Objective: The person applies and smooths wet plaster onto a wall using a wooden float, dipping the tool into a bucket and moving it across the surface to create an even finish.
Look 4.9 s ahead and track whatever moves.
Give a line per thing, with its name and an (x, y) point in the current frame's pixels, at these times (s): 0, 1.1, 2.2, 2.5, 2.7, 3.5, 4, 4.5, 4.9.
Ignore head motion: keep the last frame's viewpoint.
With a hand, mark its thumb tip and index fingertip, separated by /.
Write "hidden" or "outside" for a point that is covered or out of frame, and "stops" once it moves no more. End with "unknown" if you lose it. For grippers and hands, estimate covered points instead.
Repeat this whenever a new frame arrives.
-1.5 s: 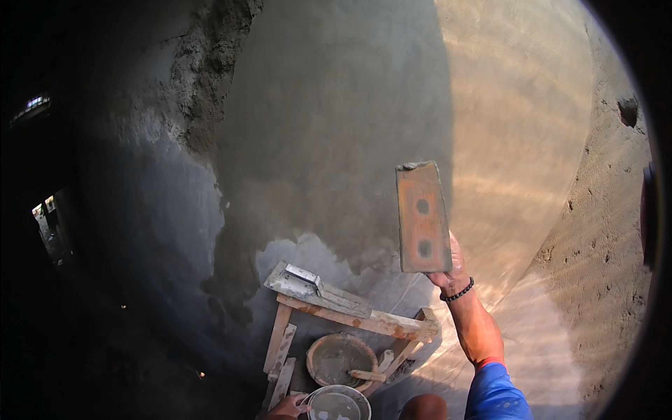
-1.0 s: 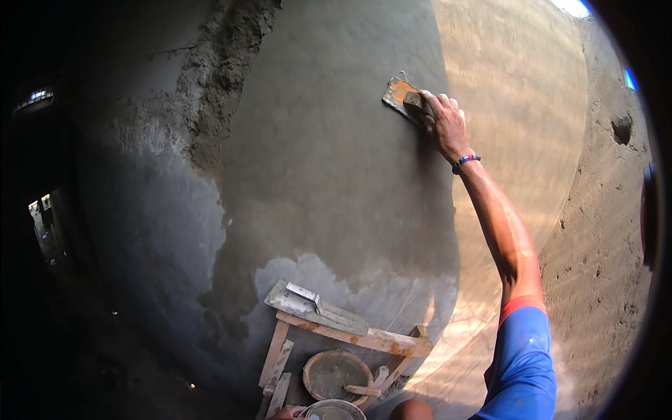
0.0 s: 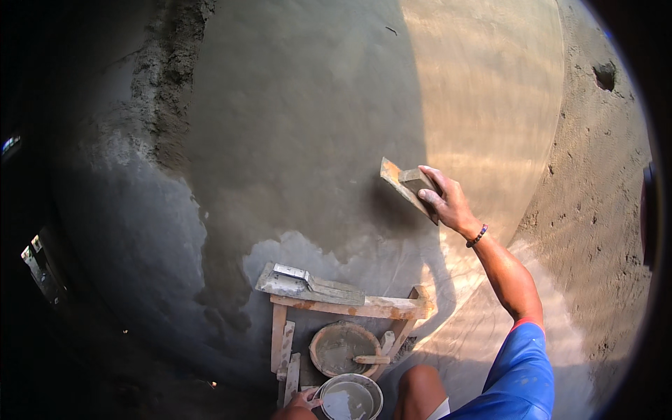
wooden plastering float: (410, 190) (440, 103) (393, 150) (384, 226) (451, 91) (399, 17) (417, 63) (451, 63) (398, 58)
left hand: (321, 401)/(319, 390) (324, 404)/(323, 390) (314, 397)/(311, 385) (298, 321)/(281, 309) (288, 310)/(258, 300) (287, 315)/(268, 303) (281, 315)/(279, 312) (276, 315)/(268, 312) (280, 314)/(273, 309)
right hand: (422, 191)/(422, 167) (453, 113)/(457, 90) (410, 166)/(407, 140) (399, 233)/(392, 211) (464, 101)/(471, 79) (414, 25)/(414, 2) (432, 76)/(433, 50) (465, 64)/(449, 57) (418, 74)/(411, 47)

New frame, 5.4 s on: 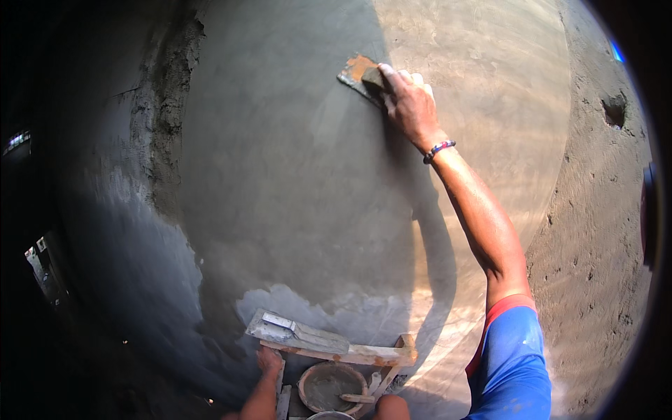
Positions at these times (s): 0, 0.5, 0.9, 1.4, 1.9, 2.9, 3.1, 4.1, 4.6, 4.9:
wooden plastering float: (368, 82) (417, 110) (377, 160) (412, 78) (390, 52) (395, 97) (432, 119) (416, 146) (343, 235) (401, 30)
right hand: (387, 93)/(383, 62) (440, 125)/(432, 95) (405, 167)/(386, 148) (427, 91)/(424, 64) (409, 61)/(408, 36) (412, 113)/(410, 84) (450, 133)/(445, 105) (436, 159)/(428, 135) (362, 239)/(337, 232) (404, 33)/(415, 16)

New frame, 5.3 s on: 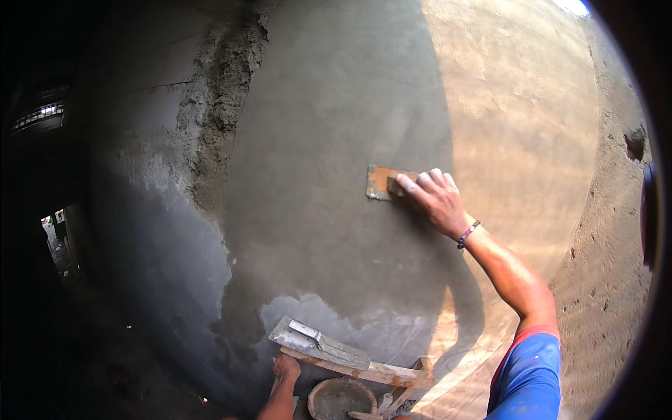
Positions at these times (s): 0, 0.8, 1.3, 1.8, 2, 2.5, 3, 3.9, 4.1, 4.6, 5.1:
wooden plastering float: (397, 185) (504, 36) (534, 50) (575, 76) (516, 73) (547, 212) (566, 214) (590, 122) (582, 145) (550, 100) (562, 153)
left hand: (294, 359)/(286, 353) (286, 416)/(275, 408) (261, 327)/(256, 303) (455, 23)/outside (480, 20)/outside (489, 27)/(474, 1) (489, 24)/outside (484, 24)/outside stops
right hand: (418, 197)/(403, 175) (515, 47)/(512, 26) (544, 62)/(542, 43) (576, 80)/(584, 73) (518, 89)/(519, 64) (542, 211)/(554, 218) (561, 216)/(573, 219) (588, 127)/(599, 124) (578, 146)/(592, 147) (551, 119)/(562, 106) (560, 170)/(574, 162)

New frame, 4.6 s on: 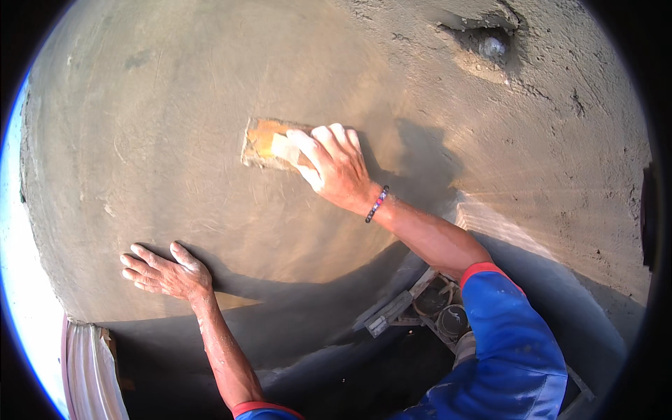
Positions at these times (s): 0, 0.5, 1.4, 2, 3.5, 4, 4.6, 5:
wooden plastering float: (286, 146) (353, 136) (431, 192) (403, 214) (417, 218) (413, 212) (412, 215) (394, 233)
right hand: (313, 164)/(304, 134) (370, 154)/(375, 126) (422, 193)/(435, 184) (394, 215)/(408, 209) (413, 214)/(425, 200) (413, 211)/(423, 195) (410, 213)/(419, 197) (393, 230)/(402, 215)

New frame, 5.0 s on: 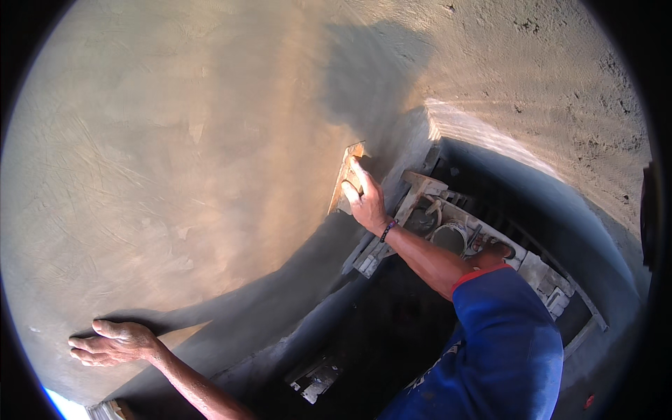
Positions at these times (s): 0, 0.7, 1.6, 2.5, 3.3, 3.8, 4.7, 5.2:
wooden plastering float: (350, 178) (357, 104) (283, 203) (324, 110) (343, 184) (353, 162) (331, 197) (375, 127)
left hand: (94, 324)/(67, 342) (94, 326)/(69, 344) (96, 320)/(69, 334) (96, 323)/(69, 341) (94, 311)/(68, 331) (94, 314)/(69, 332) (95, 319)/(70, 335) (97, 325)/(68, 340)
right hand: (347, 175)/(354, 152) (362, 114)/(357, 84) (285, 210)/(294, 173) (322, 118)/(319, 85) (340, 191)/(338, 169) (346, 156)/(357, 129) (325, 204)/(326, 178) (367, 123)/(377, 100)

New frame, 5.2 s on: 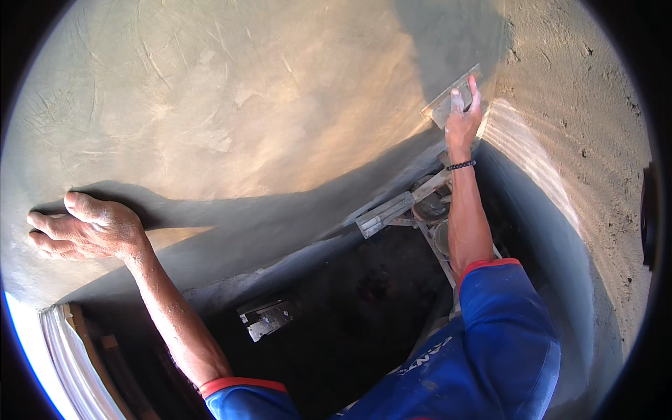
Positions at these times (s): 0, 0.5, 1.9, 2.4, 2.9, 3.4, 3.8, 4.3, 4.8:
wooden plastering float: (454, 98) (386, 88) (333, 116) (430, 148) (462, 77) (470, 101) (460, 111) (457, 101) (435, 110)
right hand: (449, 90)/(465, 76) (371, 108)/(395, 74) (345, 131)/(356, 96) (426, 147)/(440, 134) (455, 80)/(465, 60) (463, 104)/(466, 92) (460, 113)/(457, 103) (450, 108)/(451, 96) (434, 117)/(433, 107)

